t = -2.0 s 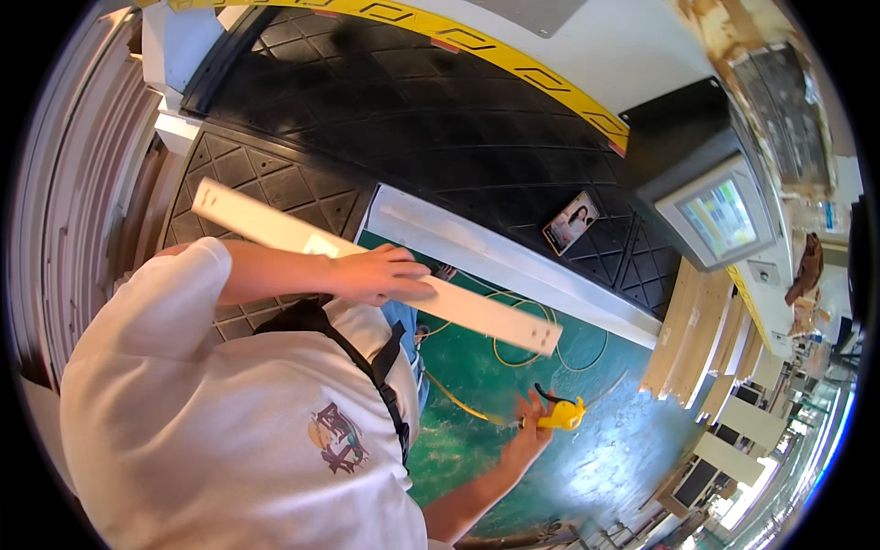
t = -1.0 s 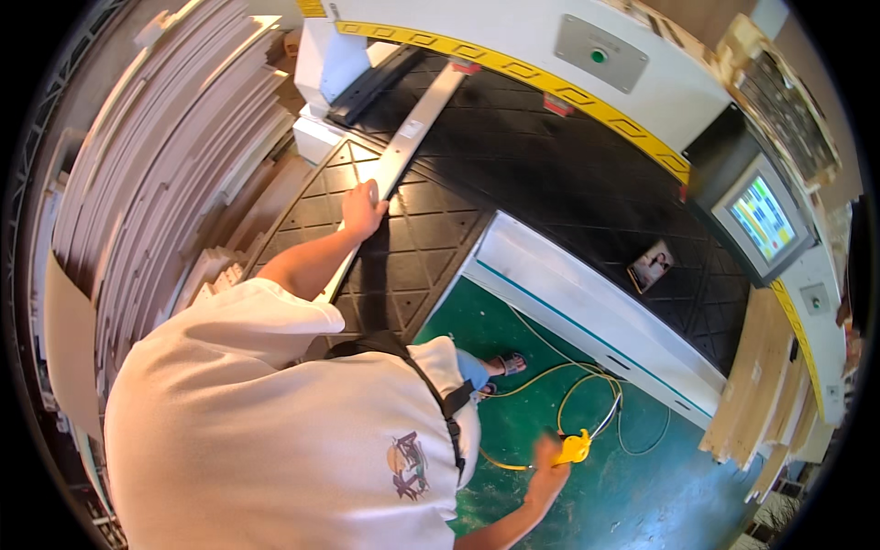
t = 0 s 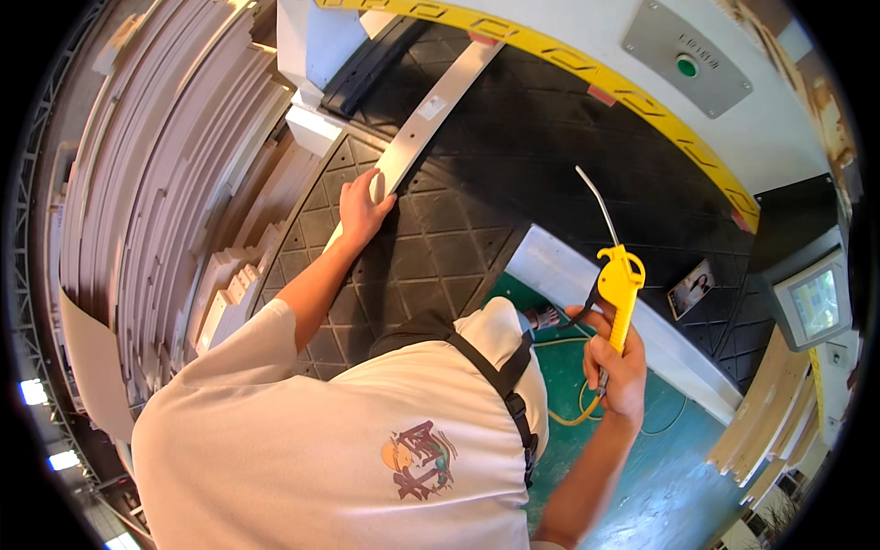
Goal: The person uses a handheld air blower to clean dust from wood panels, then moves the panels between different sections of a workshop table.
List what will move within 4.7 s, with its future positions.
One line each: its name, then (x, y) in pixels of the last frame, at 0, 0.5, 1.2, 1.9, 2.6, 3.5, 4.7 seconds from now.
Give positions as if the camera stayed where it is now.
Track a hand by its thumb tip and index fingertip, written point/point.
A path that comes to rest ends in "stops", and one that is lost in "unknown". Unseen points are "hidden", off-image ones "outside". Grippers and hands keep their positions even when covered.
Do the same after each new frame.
yellow air blow gun: (620, 278) (606, 269) (685, 213) (622, 234) (522, 387) (520, 400) (551, 452)
left hand: (392, 197)/(377, 170) (395, 195)/(380, 168) (394, 196)/(382, 171) (393, 196)/(380, 174) (411, 160)/(395, 141) (412, 155)/(391, 136) (407, 151)/(387, 131)
right hand: (599, 337)/(594, 296) (581, 330)/(580, 284) (622, 268)/(646, 215) (577, 285)/(586, 250) (523, 416)/(509, 415) (518, 432)/(516, 410) (527, 489)/(524, 467)

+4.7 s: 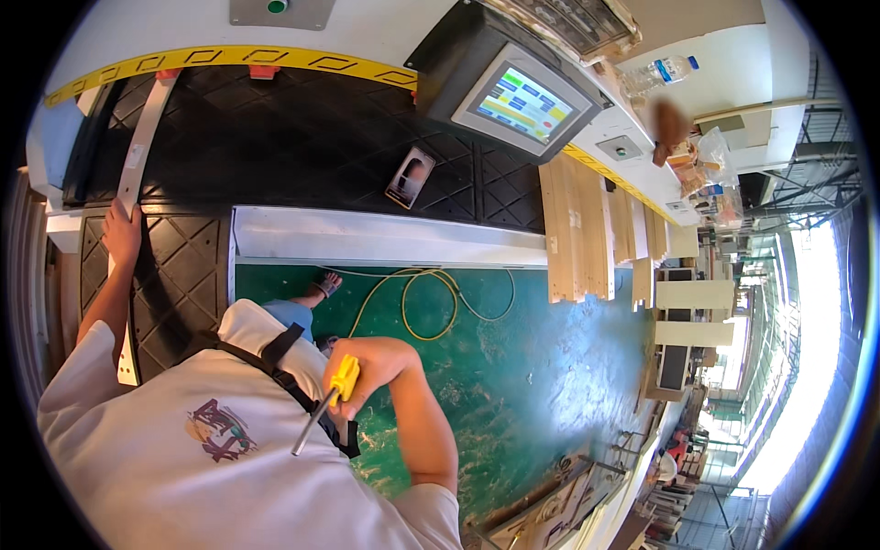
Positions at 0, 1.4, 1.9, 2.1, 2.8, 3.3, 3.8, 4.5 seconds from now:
long narrow wood panel with drilled holes: (128, 194) (127, 198) (132, 193) (131, 192) (130, 196) (131, 193) (131, 192) (167, 283)
yellow air blow gun: (345, 377) (414, 350) (465, 348) (399, 373) (398, 377) (440, 345) (320, 321) (320, 172)
left hand: (135, 205)/(116, 197) (139, 207)/(119, 197) (140, 208)/(120, 197) (139, 208)/(119, 198) (138, 209)/(119, 198) (139, 207)/(120, 196) (145, 189)/(125, 176) (184, 290)/(167, 259)
right hand: (352, 420)/(335, 404) (416, 364)/(388, 358) (458, 369)/(426, 373) (426, 378)/(403, 384) (410, 391)/(393, 394) (433, 366)/(415, 369) (336, 333)/(323, 334) (322, 182)/(323, 202)

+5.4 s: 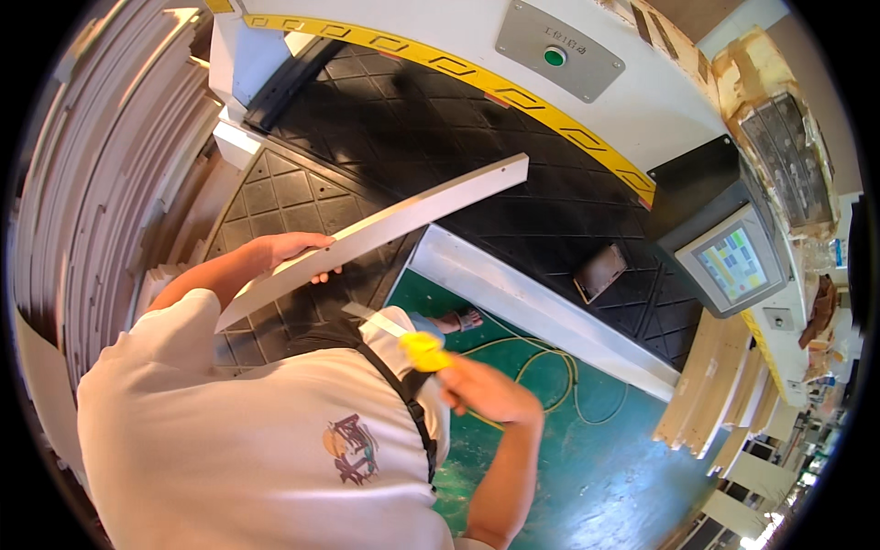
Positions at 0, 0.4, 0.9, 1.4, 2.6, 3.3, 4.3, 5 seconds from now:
long narrow wood panel with drilled holes: (351, 242) (361, 260) (395, 212) (408, 190) (515, 114) hidden hidden hidden
yellow air blow gun: (424, 352) (433, 378) (578, 336) (631, 276) (508, 377) (509, 369) (508, 401) (419, 499)
left hand: (332, 240)/(339, 262) (343, 251)/(344, 278) (387, 234)/(401, 196) (400, 207)/(416, 172) (519, 145)/(516, 115) (534, 133)/(528, 104) (533, 135)/(530, 104) (511, 46)/(513, 75)
right hand: (448, 363)/(440, 371) (465, 386)/(457, 393) (570, 351)/(552, 352) (618, 269)/(596, 276) (499, 385)/(488, 374) (499, 378)/(488, 371) (490, 410)/(482, 405) (396, 497)/(405, 494)

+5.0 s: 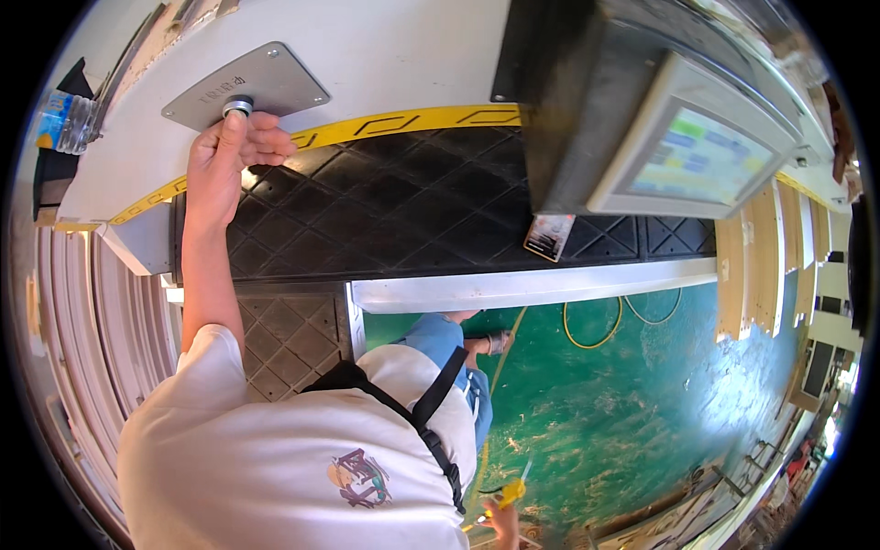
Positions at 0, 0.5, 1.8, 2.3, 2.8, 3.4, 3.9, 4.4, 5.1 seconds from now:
yellow air blow gun: (510, 494) (539, 465) (524, 469) (506, 468) (494, 443) (497, 453) (496, 453) (497, 439) (493, 428)
left hand: (234, 116)/(274, 125) (262, 98)/(299, 114) (516, 210)/(512, 208) (441, 324)/(436, 321) (464, 340)/(460, 335) (488, 360)/(498, 348) (492, 341)/(476, 354) (459, 385)/(461, 375) (466, 377)/(456, 367)
right hand: (488, 502)/(497, 493) (522, 465)/(519, 444) (522, 486)/(493, 464) (514, 481)/(496, 473) (497, 448)/(479, 450) (505, 463)/(479, 460) (508, 464)/(484, 458) (506, 451)/(486, 450) (503, 445)/(484, 440)

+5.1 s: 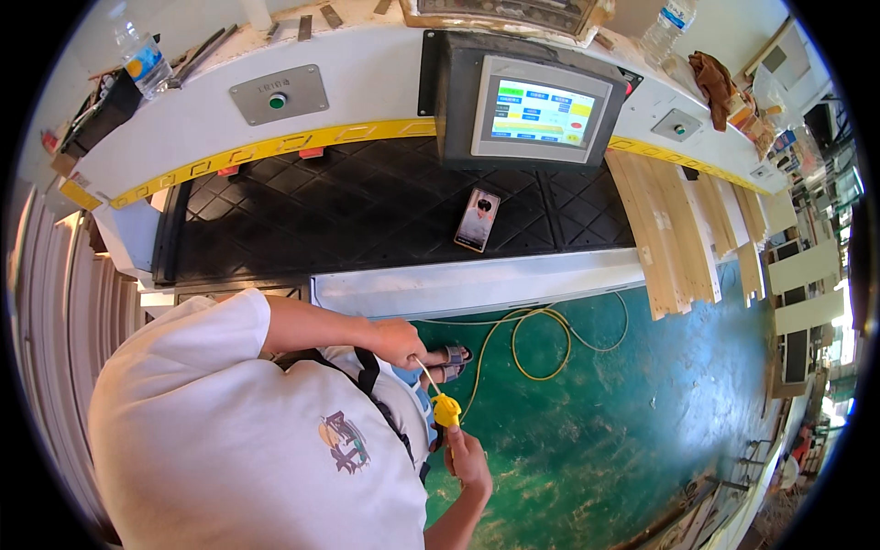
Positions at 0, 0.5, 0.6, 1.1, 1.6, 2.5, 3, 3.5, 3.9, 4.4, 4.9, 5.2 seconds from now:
yellow air blow gun: (447, 411) (527, 436) (483, 441) (528, 460) (486, 463) (484, 434) (458, 441) (483, 432) (501, 437) (516, 425) (504, 451) (523, 449)
left hand: (416, 361)/(406, 354) (366, 226)/(355, 211) (357, 233)/(344, 211) (369, 238)/(355, 217) (368, 238)/(354, 218) unknown
right hand: (459, 424)/(441, 429) (529, 453)/(504, 428) (505, 460)/(480, 450) (515, 474)/(495, 470) (491, 477)/(482, 474) (488, 448)/(472, 453) (473, 450)/(460, 461) (481, 448)/(466, 456) (499, 451)/(480, 456) (514, 441)/(492, 445) (504, 458)/(493, 459) (519, 470)/(492, 458)

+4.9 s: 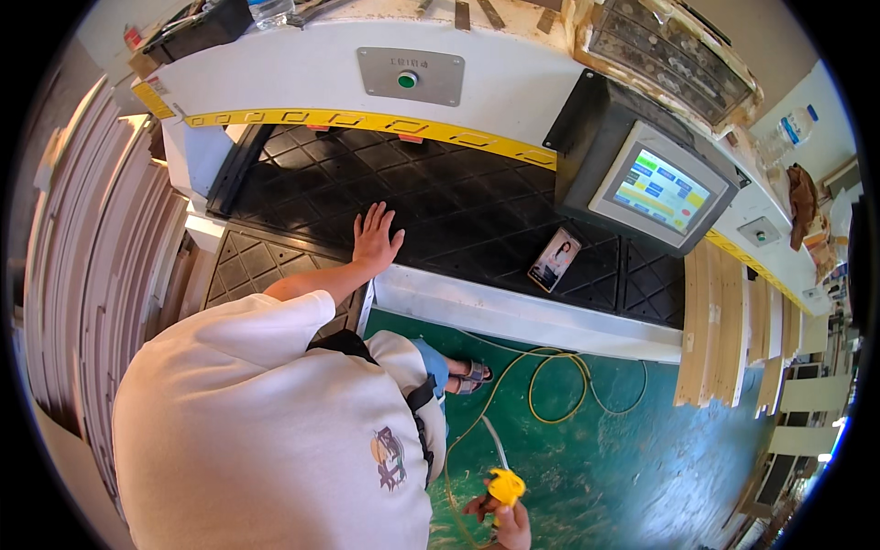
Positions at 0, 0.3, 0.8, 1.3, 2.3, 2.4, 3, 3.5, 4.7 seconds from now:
long narrow wood panel with drilled holes: hidden hidden hidden hidden hidden hidden (361, 262) (353, 286) (358, 284)
yellow air blow gun: (505, 487) (526, 492) (493, 426) (580, 464) (537, 456) (534, 447) (470, 266) (458, 265) (404, 302)
left hand: (399, 231)/(389, 210) (401, 230)/(391, 209) (398, 229)/(389, 209) (397, 231)/(387, 211) (476, 159)/(472, 143) (475, 161)/(471, 145) (365, 274)/(353, 246) (299, 345)/(281, 319) (264, 372)/(237, 353)
right hand: (503, 493)/(491, 491) (517, 510)/(494, 491) (491, 462)/(460, 435) (550, 458)/(559, 455) (504, 470)/(495, 450) (512, 466)/(497, 442) (469, 284)/(470, 298) (460, 282)/(470, 288) (404, 321)/(419, 321)

